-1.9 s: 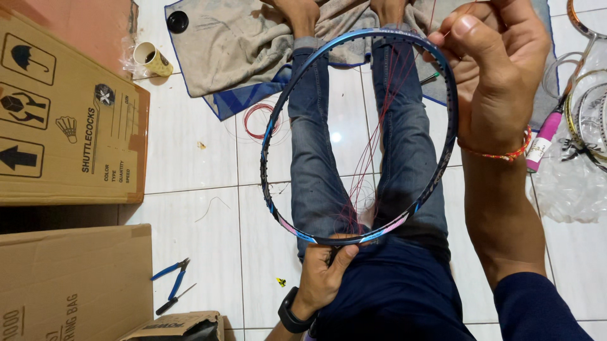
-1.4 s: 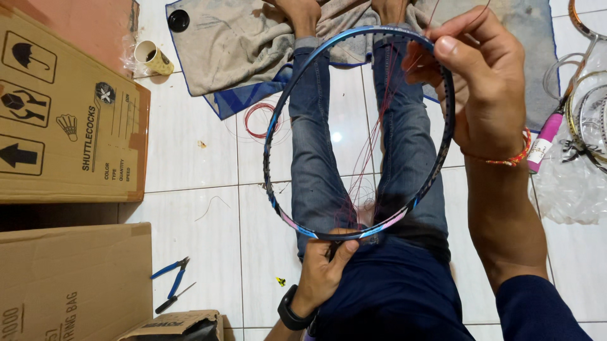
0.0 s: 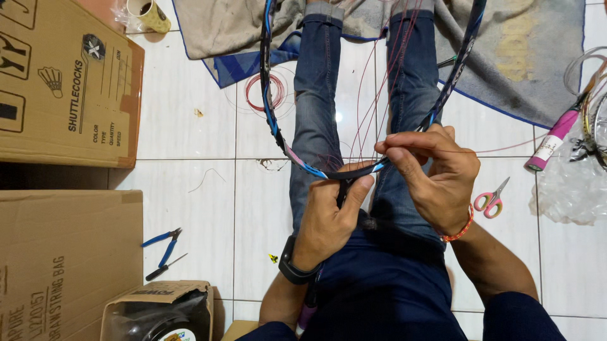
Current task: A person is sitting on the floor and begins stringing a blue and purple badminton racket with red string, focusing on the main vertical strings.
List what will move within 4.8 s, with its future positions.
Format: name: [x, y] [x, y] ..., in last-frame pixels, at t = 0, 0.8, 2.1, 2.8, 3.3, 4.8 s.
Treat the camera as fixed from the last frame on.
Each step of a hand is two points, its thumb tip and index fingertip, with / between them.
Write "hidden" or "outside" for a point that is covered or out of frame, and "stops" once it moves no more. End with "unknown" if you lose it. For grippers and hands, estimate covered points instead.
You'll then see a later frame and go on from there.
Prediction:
blue and purple badminton racket: [345, 174] [348, 174] [347, 165] [343, 161] [315, 157] [227, 173]
red racket string: [379, 95] [380, 98] [377, 92] [370, 103] [348, 94] [388, 141]
left hand: [371, 171]/[378, 157] [370, 174]/[378, 160] [381, 171]/[377, 177] [361, 171]/[371, 178] [336, 167]/[343, 167] [250, 166]/[265, 171]
right hand: [382, 147]/[385, 137] [383, 154]/[386, 145] [390, 159]/[375, 151] [478, 218]/[484, 222] [437, 123]/[429, 110] [412, 123]/[411, 127]

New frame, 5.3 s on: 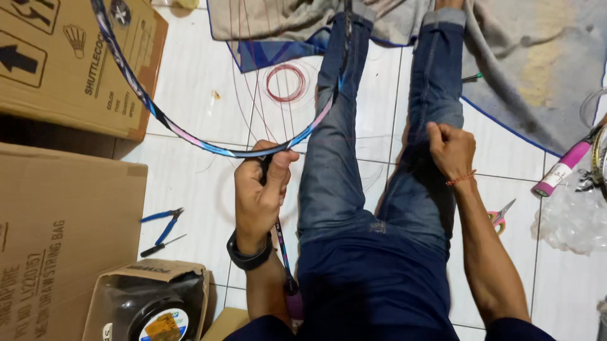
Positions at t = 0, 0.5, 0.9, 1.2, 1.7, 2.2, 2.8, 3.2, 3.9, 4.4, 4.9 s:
blue and purple badminton racket: [264, 152] [313, 149] [339, 150] [355, 156] [357, 159] [358, 159] [358, 185] [357, 225] [358, 230] [358, 229] [349, 224]
red racket string: [266, 85] [357, 157] [380, 72] [396, 87] [397, 96] [399, 97] [414, 110] [437, 135] [443, 138] [446, 133] [429, 124]
left hand: [291, 158]/[303, 165] [336, 151]/[345, 154] [368, 158]/[371, 147] [381, 169]/[385, 162] [381, 170]/[386, 163] [384, 171]/[386, 165] [379, 190]/[382, 187] [374, 231]/[373, 229] [377, 235]/[376, 234] [391, 242]/[397, 229] [379, 233]/[387, 224]
right hand: [427, 130]/[428, 146] [372, 167]/[382, 189] [426, 178]/[406, 160] [400, 176]/[396, 169] [403, 175]/[401, 172] [406, 173]/[402, 171] [399, 177]/[396, 175] [492, 102]/[489, 103] [496, 103]/[498, 105] [582, 62]/[570, 60] [556, 45]/[584, 16]

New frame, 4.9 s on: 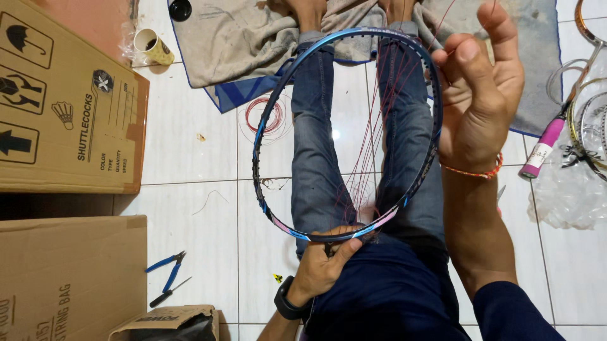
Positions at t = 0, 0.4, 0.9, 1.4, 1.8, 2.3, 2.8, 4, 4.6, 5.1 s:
blue and purple badminton racket: [330, 238] [329, 239] [329, 240] [333, 232] [342, 190] [340, 185] [339, 188] [326, 189] [312, 195] [301, 195]
red racket string: [379, 133] [375, 134] [377, 134] [378, 129] [372, 117] [367, 111] [368, 115] [350, 117] [339, 122] [324, 124]
left hand: [359, 242]/[367, 231] [360, 243]/[368, 231] [360, 244]/[367, 232] [359, 234]/[367, 223] [367, 191]/[378, 176] [363, 184]/[359, 169] [364, 191]/[374, 174] [347, 197]/[365, 196] [334, 192]/[340, 190] [319, 192]/[327, 194]
right hand: [465, 46]/[486, 15] [459, 44]/[469, 24] [461, 44]/[476, 27] [428, 67]/[443, 53] [404, 92]/[404, 77] [377, 158]/[378, 148] [378, 159]/[374, 155] [451, 217]/[436, 217] [374, 154]/[371, 156] [364, 157]/[365, 166]

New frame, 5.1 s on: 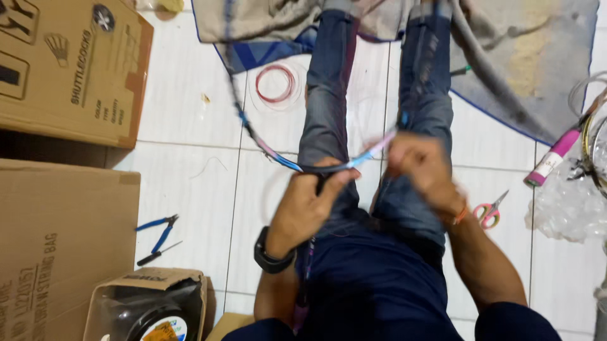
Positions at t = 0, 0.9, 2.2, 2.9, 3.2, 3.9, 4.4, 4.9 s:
blue and purple badminton racket: [322, 169] [240, 177] [329, 163] [334, 165] [331, 165] [340, 175] [345, 217] [346, 224]
red racket string: [351, 95] [408, 136] [375, 87] [384, 88] [381, 88] [401, 97] [420, 121] [428, 122]
left hand: [344, 168]/[350, 171] [264, 171]/[278, 170] [366, 170]/[372, 163] [370, 174]/[378, 169] [369, 175]/[376, 170] [373, 180]/[378, 171] [369, 215]/[372, 215] [371, 219]/[375, 218]
right hand: [389, 137]/[386, 147] [425, 118]/[428, 120] [390, 168]/[383, 164] [393, 167]/[385, 170] [394, 167]/[386, 168] [398, 165]/[390, 159] [474, 102]/[467, 103] [479, 100]/[476, 101]

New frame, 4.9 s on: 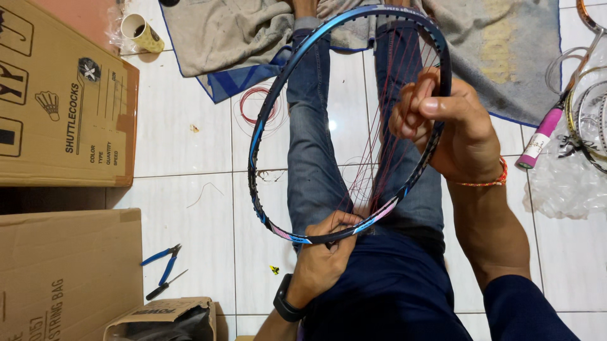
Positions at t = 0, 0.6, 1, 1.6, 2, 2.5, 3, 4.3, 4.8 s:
blue and purple badminton racket: [328, 238] [330, 234] [318, 225] [321, 230] [322, 230] [323, 199] [335, 181] [327, 196] [331, 181]
red racket string: [383, 133] [388, 133] [367, 125] [372, 125] [372, 125] [365, 113] [372, 99] [370, 103] [358, 101]
left hand: [357, 229]/[361, 228] [360, 229]/[363, 229] [345, 221]/[351, 219] [350, 225]/[356, 223] [351, 225]/[356, 223] [349, 199]/[354, 166] [364, 186]/[375, 145] [351, 191]/[365, 195] [355, 187]/[366, 192]
right hand: [424, 108]/[423, 108] [440, 80]/[441, 67] [510, 115]/[496, 112] [463, 55]/[473, 35] [454, 58]/[467, 41] [410, 81]/[443, 63] [393, 99]/[391, 98] [382, 152]/[378, 150] [391, 160]/[382, 158]

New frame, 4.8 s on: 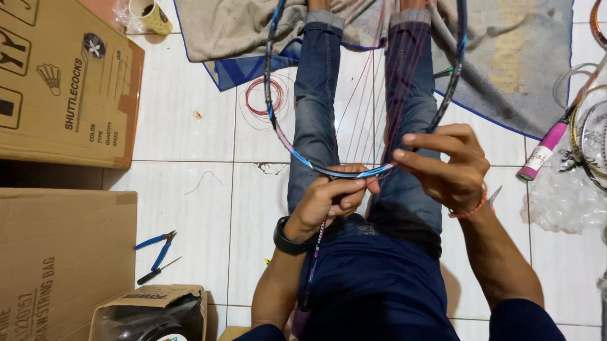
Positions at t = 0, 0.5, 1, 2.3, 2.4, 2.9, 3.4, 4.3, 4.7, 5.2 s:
blue and purple badminton racket: [340, 174] [260, 181] [286, 186] [275, 182] [237, 183] [304, 174] [305, 184] [323, 209] [332, 220] [331, 219]
red racket string: [375, 95] [374, 148] [345, 126] [310, 108] [304, 109] [346, 93] [350, 97] [381, 112] [398, 124] [396, 123]
left hand: [363, 182]/[374, 188] [300, 179]/[314, 168] [314, 180]/[330, 178] [301, 181]/[319, 176] [273, 181]/[297, 179] [340, 175]/[355, 167] [341, 187]/[352, 182] [358, 204]/[372, 199] [366, 210]/[377, 211] [366, 209]/[377, 211]
right hand: [402, 158]/[394, 155] [427, 134]/[432, 150] [395, 144]/[396, 159] [356, 150]/[366, 171] [359, 152]/[370, 166] [420, 147]/[405, 121] [382, 166]/[387, 157] [400, 151]/[400, 152] [443, 103]/[443, 114] [443, 100]/[444, 114]

